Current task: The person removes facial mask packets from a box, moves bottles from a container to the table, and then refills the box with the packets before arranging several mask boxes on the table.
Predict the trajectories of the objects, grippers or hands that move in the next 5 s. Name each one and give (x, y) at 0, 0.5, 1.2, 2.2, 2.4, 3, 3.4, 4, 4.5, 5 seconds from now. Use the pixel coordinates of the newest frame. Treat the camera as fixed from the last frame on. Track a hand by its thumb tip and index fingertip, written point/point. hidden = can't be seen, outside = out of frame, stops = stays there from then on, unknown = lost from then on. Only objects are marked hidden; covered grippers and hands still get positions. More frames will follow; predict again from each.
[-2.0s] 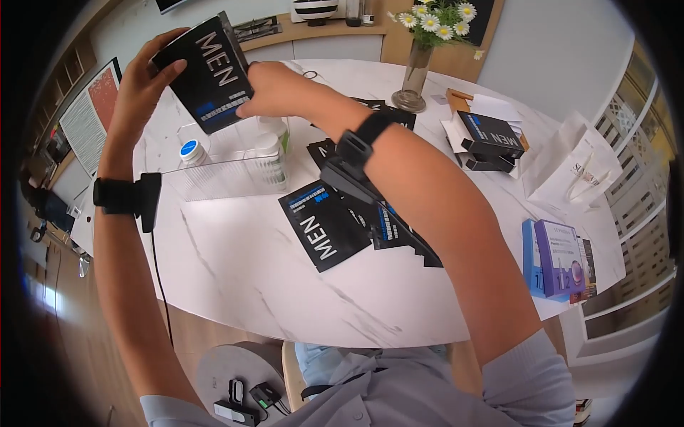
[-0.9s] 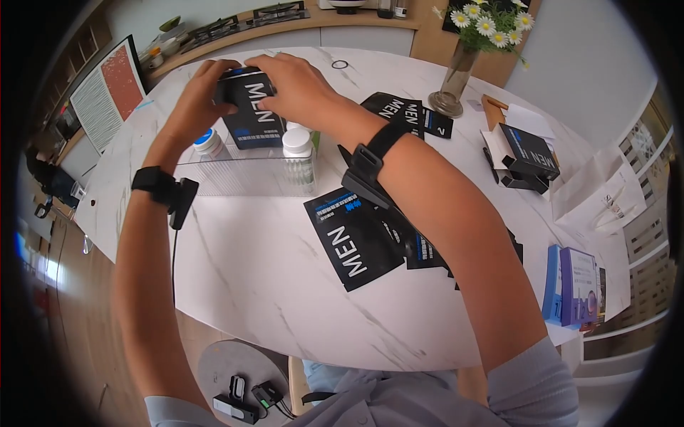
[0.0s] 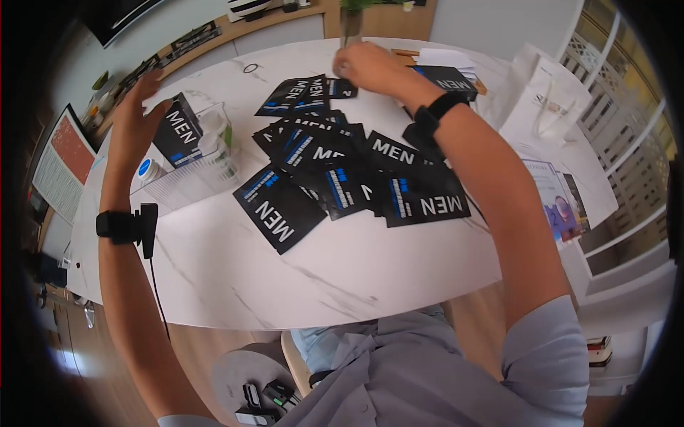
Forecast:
black MEN mask box with open flap: (445, 81) (447, 84) (329, 103) (303, 119) (296, 138) (291, 129) (293, 129) (295, 131) (295, 131) (282, 113)
black MEN mask packet: (400, 155) (400, 155) (400, 155) (404, 154) (401, 125) (365, 38) (361, 65) (348, 78) hidden hidden
left hand: (166, 103)/(162, 72) (307, 156)/(304, 149) (284, 124)/(277, 104) (254, 128)/(283, 126) (242, 132)/(273, 130) (241, 141)/(267, 136) (238, 141)/(265, 134) (240, 141)/(267, 137) (242, 139)/(267, 134) (249, 135)/(268, 130)
right hand: (346, 74)/(338, 67) (420, 94)/(400, 84) (321, 27)/(319, 22) (379, 137)/(373, 126) (388, 99)/(382, 91) (403, 32)/(404, 28) (392, 59)/(387, 48) (356, 87)/(352, 64) (343, 96)/(333, 91) (362, 112)/(361, 104)

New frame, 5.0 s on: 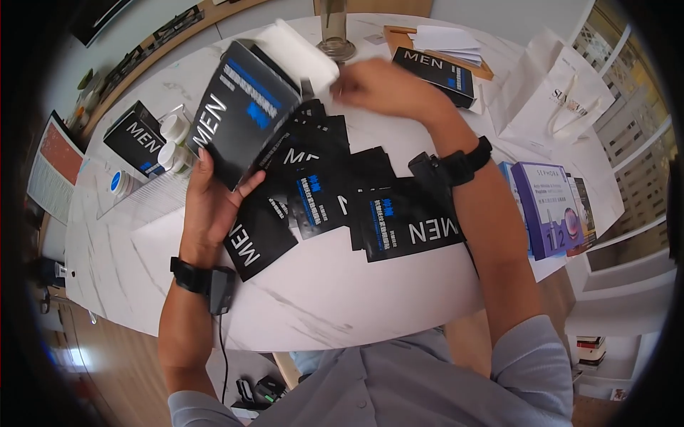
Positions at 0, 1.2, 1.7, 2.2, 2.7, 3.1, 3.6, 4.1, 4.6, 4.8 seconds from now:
black MEN mask packet: (370, 163) (350, 134) (341, 36) (325, 27) (323, 23) (321, 28) (318, 30) (291, 56) hidden hidden
right hand: (338, 107)/(339, 96) (337, 123)/(332, 99) outside (354, 10)/(359, 11) (346, 17)/(350, 25) (341, 24)/(350, 31) (333, 34)/(337, 36) (333, 27)/(344, 13) (300, 74)/(293, 66) (316, 58)/(306, 54)

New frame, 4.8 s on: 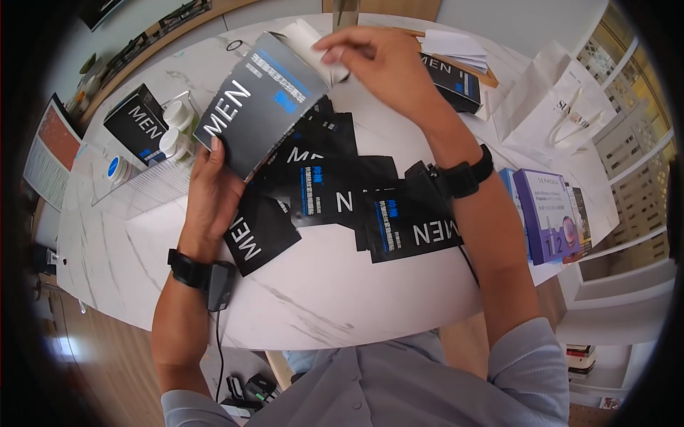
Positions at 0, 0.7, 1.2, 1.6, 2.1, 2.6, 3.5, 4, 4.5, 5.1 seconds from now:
black MEN mask box with open flap: (259, 106) (252, 102) (253, 102) (255, 102) (268, 109) (279, 117) (272, 112) (274, 112) (260, 103) (258, 103)
black MEN mask packet: (341, 191) (340, 194) (348, 131) (382, 39) (388, 76) (400, 94) (346, 78) hidden hidden hidden
right hand: (335, 52)/(324, 47) (352, 178)/(339, 136) (357, 112)/(351, 98) (420, 15)/(408, 12) (400, 55)/(392, 51) (407, 67)/(401, 64) (368, 57)/(365, 48) (328, 76)/(323, 72) (360, 150)/(356, 129) (374, 151)/(360, 148)

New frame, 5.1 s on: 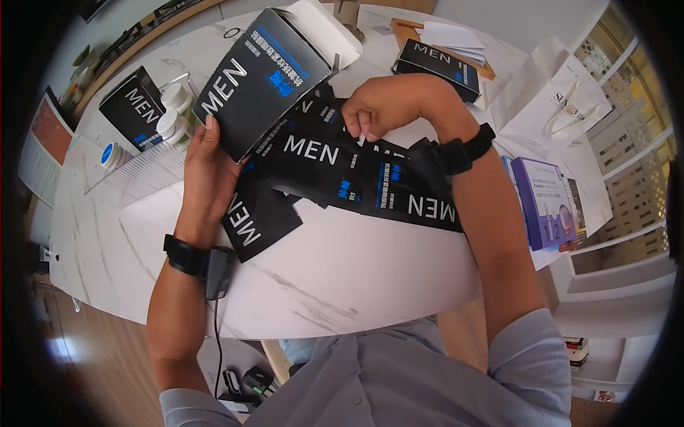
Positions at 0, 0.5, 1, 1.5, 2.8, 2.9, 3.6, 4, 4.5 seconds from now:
black MEN mask packet: (389, 151) (382, 40) outside (348, 7) hidden hidden hidden hidden hidden
black MEN mask packet: (315, 167) (315, 167) (315, 167) (315, 167) (315, 167) (315, 167) (335, 148) outside outside
right hand: (376, 135)/(362, 132) (426, 9)/(424, 5) outside (415, 2)/(408, 0) (364, 85)/(369, 85) (358, 122)/(366, 110) (345, 135)/(344, 116) outside/(420, 1) (366, 3)/(364, 1)

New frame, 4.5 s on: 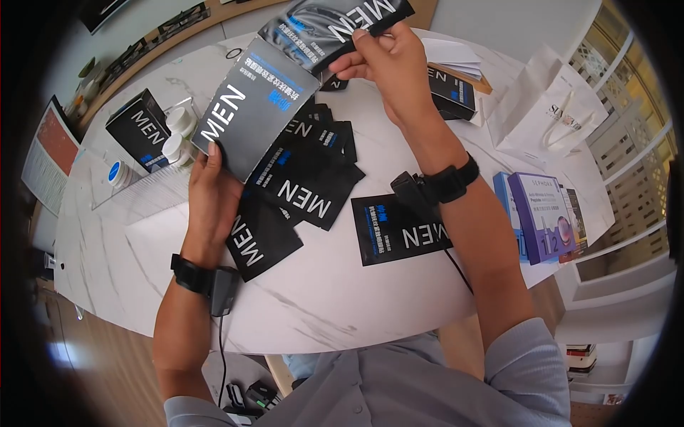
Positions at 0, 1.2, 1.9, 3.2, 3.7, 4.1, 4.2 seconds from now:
black MEN mask packet: (404, 228) (404, 228) (402, 232) (339, 33) (333, 40) (327, 46) (324, 47)
right hand: (357, 30)/(356, 27) (318, 70)/(309, 64) (401, 220)/(388, 176) (386, 39)/(382, 22) (380, 43)/(376, 44) (361, 54)/(358, 40) (359, 56)/(357, 36)

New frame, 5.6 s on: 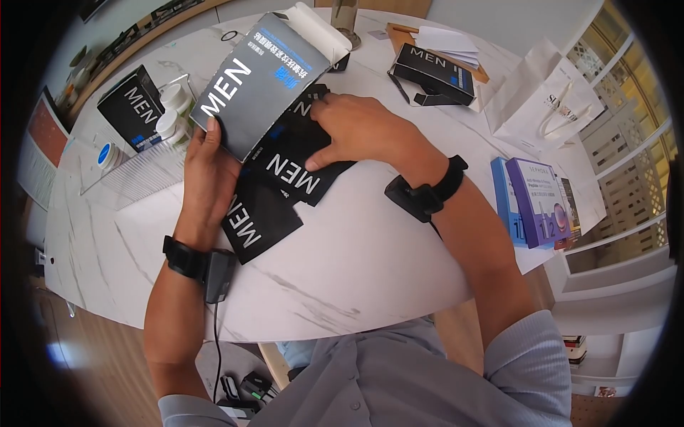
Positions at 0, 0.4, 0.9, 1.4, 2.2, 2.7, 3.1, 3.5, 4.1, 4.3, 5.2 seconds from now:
black MEN mask box with open flap: (260, 85) (258, 85) (261, 87) (268, 91) (278, 96) (279, 96) (270, 90) (266, 86) (263, 88) (264, 90) (267, 91)
black MEN mask packet: (295, 161) (305, 142) (390, 24) (386, 47) (367, 57) hidden hidden hidden hidden hidden hidden
black MEN mask packet: hidden hidden (300, 158) (300, 158) (300, 158) (300, 158) (300, 158) (299, 159) (375, 68) (403, 21) (380, 47)
right hand: (314, 159)/(322, 118) (328, 122)/(329, 104) (438, 12)/(435, 9) (414, 30)/(410, 26) (389, 42)/(392, 28) (344, 52)/(335, 41) (362, 42)/(357, 40) (319, 141)/(326, 110) (386, 49)/(392, 38) (443, 8)/outside (413, 21)/(406, 14)

